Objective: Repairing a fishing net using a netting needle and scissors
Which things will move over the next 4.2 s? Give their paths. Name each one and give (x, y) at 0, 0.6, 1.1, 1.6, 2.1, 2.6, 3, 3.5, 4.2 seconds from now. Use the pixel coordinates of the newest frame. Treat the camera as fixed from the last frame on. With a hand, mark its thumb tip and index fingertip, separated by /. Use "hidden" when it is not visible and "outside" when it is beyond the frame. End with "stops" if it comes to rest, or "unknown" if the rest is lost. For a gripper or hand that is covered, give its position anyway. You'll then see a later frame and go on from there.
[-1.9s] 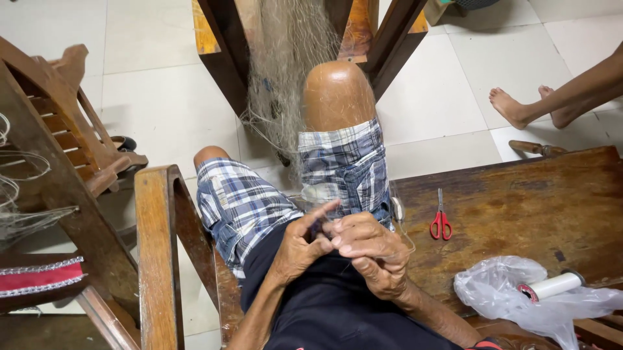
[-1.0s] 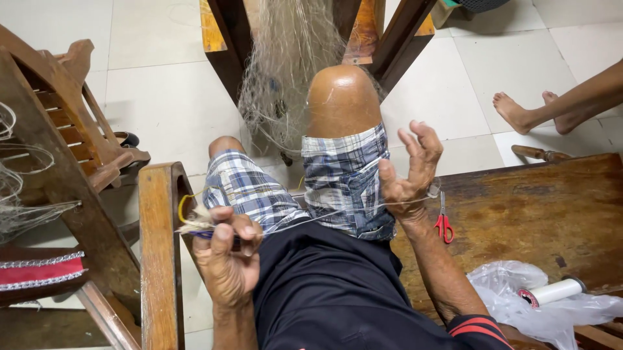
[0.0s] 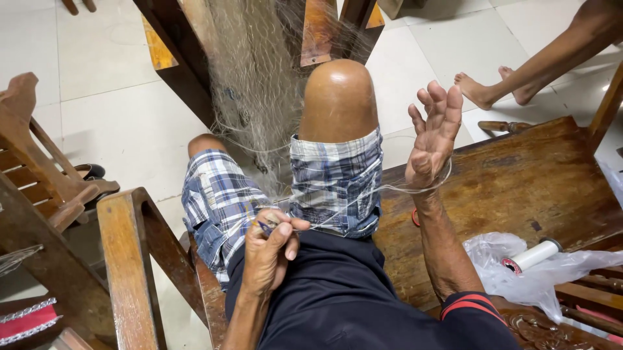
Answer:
blue netting needle: (266, 228) (277, 222) (303, 210) (304, 206) (306, 252) (297, 162) (257, 162) (231, 168) hidden
nylon fishing net: (253, 83) (253, 83) (253, 83) (253, 83) (253, 83) (253, 83) (265, 88) (260, 99) (256, 92)
white cord loop: (350, 199) (357, 203) (380, 189) (382, 193) (409, 194) (414, 188) (405, 183) (394, 182) (388, 185)
left hand: (287, 225)/(285, 222) (298, 220)/(297, 218) (323, 209)/(322, 206) (319, 206)/(322, 205) (335, 256)/(350, 260) (307, 151)/(312, 133) (264, 149)/(266, 146) (235, 157)/(236, 152) (206, 156)/(207, 149)
right hand: (419, 162)/(461, 90) (468, 133)/(432, 90) (474, 131)/(422, 117) (491, 148)/(431, 133) (527, 161)/(451, 123) (450, 179)/(434, 112) (435, 148)/(419, 116) (423, 150)/(416, 127) (456, 178)/(449, 127)

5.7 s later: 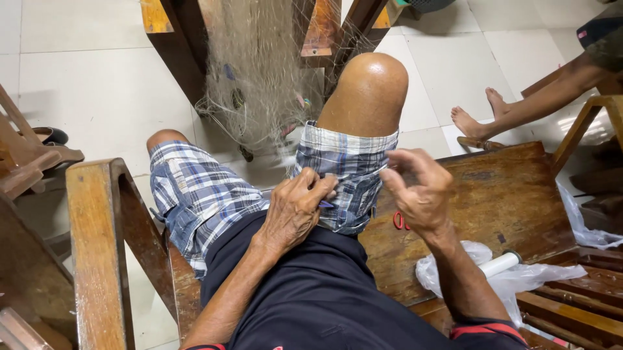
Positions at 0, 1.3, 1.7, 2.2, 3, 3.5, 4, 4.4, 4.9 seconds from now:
blue netting needle: (326, 205) (305, 259) (293, 259) (281, 245) (320, 263) (314, 251) (307, 232) (296, 230) (292, 228)
nylon fishing net: (253, 73) (263, 68) (263, 66) (265, 68) (276, 63) (270, 64) (267, 65) stops
white cord loop: (360, 177) (338, 202) (330, 200) (330, 198) (351, 192) (343, 192) stops
left hand: (333, 194)/(336, 186) (316, 238)/(327, 228) (303, 238)/(317, 224) (295, 224)/(306, 211) (331, 235)/(340, 224) (319, 233)/(329, 223) (307, 219)/(318, 208) (294, 217)/(309, 205) (296, 212)/(306, 202)
right hand: (382, 168)/(387, 155) (363, 160)/(350, 142) (347, 164)/(344, 171) (367, 146)/(359, 150) (404, 146)/(400, 149) (399, 146)/(397, 146) (397, 146)/(395, 149) (392, 138)/(392, 138) (391, 137)/(389, 141)

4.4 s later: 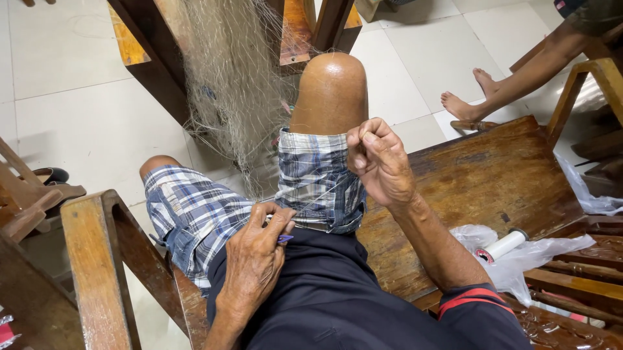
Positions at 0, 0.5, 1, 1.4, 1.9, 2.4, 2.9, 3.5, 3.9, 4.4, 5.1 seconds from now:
blue netting needle: (284, 239) (280, 238) (280, 232) (285, 219) (227, 219) (339, 182) (335, 173) (337, 171) (334, 170) stops
white cord loop: (319, 192) (319, 196) (319, 195) (332, 188) (328, 190) hidden hidden hidden hidden hidden hidden
left hand: (281, 227)/(293, 213) (282, 221)/(290, 211) (281, 217)/(291, 207) (295, 203)/(304, 196) (246, 203)/(265, 192) (346, 159)/(352, 142) (342, 151)/(348, 130) (342, 150)/(345, 127) (340, 148)/(341, 124) (333, 147)/(337, 124) (319, 147)/(338, 128)
right hand: (365, 137)/(366, 137) (363, 136)/(362, 140) (364, 141)/(363, 144) (372, 136)/(373, 137) (366, 136)/(366, 137) (363, 135)/(362, 136) (366, 131)/(361, 127) (369, 113)/(372, 101) (361, 65)/(362, 46) (332, 54)/(330, 52) (348, 69)/(350, 73)

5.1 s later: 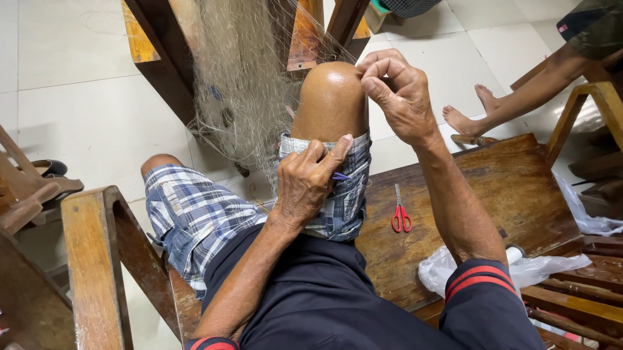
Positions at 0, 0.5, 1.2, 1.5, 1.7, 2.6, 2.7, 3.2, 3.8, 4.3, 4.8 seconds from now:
blue netting needle: (340, 176) (341, 177) (342, 178) (345, 177) (346, 177) (344, 183) (338, 186) (341, 184) (344, 183) (310, 173) (342, 162)
nylon fishing net: (240, 83) (240, 81) (239, 82) (238, 82) (238, 84) (241, 87) (242, 87) (241, 87) (242, 89) (242, 94) (244, 95)
left hand: (327, 154)/(348, 137) (330, 154)/(349, 141) (337, 156)/(351, 142) (337, 157)/(351, 142) (337, 157)/(351, 143) (344, 162)/(349, 148) (342, 164)/(343, 150) (340, 169)/(348, 146) (343, 169)/(351, 150) (312, 180)/(326, 160) (336, 170)/(345, 171)
right hand: (363, 80)/(364, 84) (359, 101)/(361, 100) (353, 108)/(360, 107) (355, 109)/(359, 108) (357, 111)/(357, 109) (344, 134)/(358, 106) (344, 133)/(358, 105) (357, 130)/(358, 108) (342, 135)/(359, 108) stops

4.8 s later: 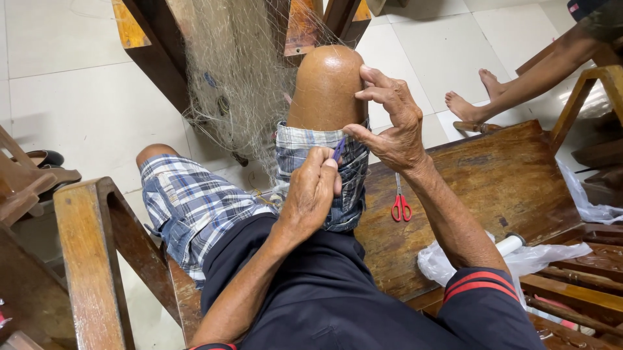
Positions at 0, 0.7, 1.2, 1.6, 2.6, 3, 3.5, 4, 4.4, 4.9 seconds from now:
blue netting needle: (338, 152) (336, 141) (336, 137) (336, 132) (346, 120) (350, 121) (371, 115) (407, 84) (411, 71) (408, 66)
left hand: (331, 160)/(341, 161) (331, 153)/(338, 153) (330, 149)/(333, 150) (329, 144)/(333, 144) (335, 133)/(344, 127) (339, 130)/(347, 123) (353, 141)/(352, 128) (345, 140)/(349, 140) (336, 148)/(341, 148) (318, 146)/(323, 151)
right hand: (340, 126)/(358, 93) (341, 125)/(359, 94) (341, 126)/(358, 94) (340, 127)/(358, 94) (372, 112)/(372, 85) (361, 107)/(355, 102) (412, 80)/(401, 86) (464, 59)/(458, 64) (472, 49)/(462, 53) (467, 40)/(457, 48)

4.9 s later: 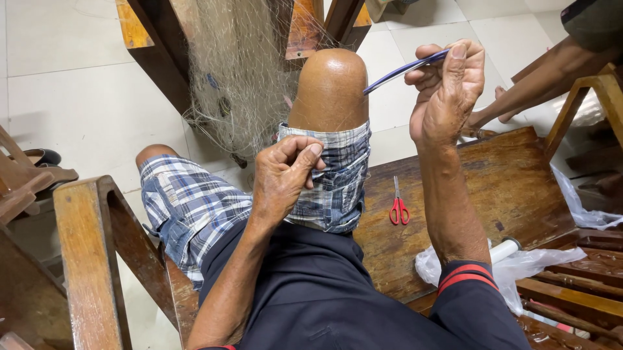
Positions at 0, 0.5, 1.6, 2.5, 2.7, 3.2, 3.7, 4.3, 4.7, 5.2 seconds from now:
blue netting needle: (407, 69) (417, 77) (350, 200) (341, 207) (340, 207) (359, 196) (371, 188) (361, 170) (356, 162) (358, 136)
nylon fishing net: (237, 83) (236, 81) (238, 79) (237, 79) (238, 78) (239, 73) (239, 70) (239, 71) (234, 74) (230, 76)
left hand: (318, 145)/(323, 151) (315, 143)/(314, 159) (345, 150)/(349, 151) (346, 148)/(349, 148) (345, 146)/(348, 148) (340, 139)/(343, 142) stops
right hand: (464, 45)/(454, 52) (465, 44)/(455, 49) (368, 173)/(358, 173) (351, 175)/(343, 177) (351, 176)/(343, 177) (374, 158)/(362, 153) (377, 162)/(374, 151) (357, 148)/(366, 131) (349, 138)/(351, 122) (374, 112)/(377, 109)

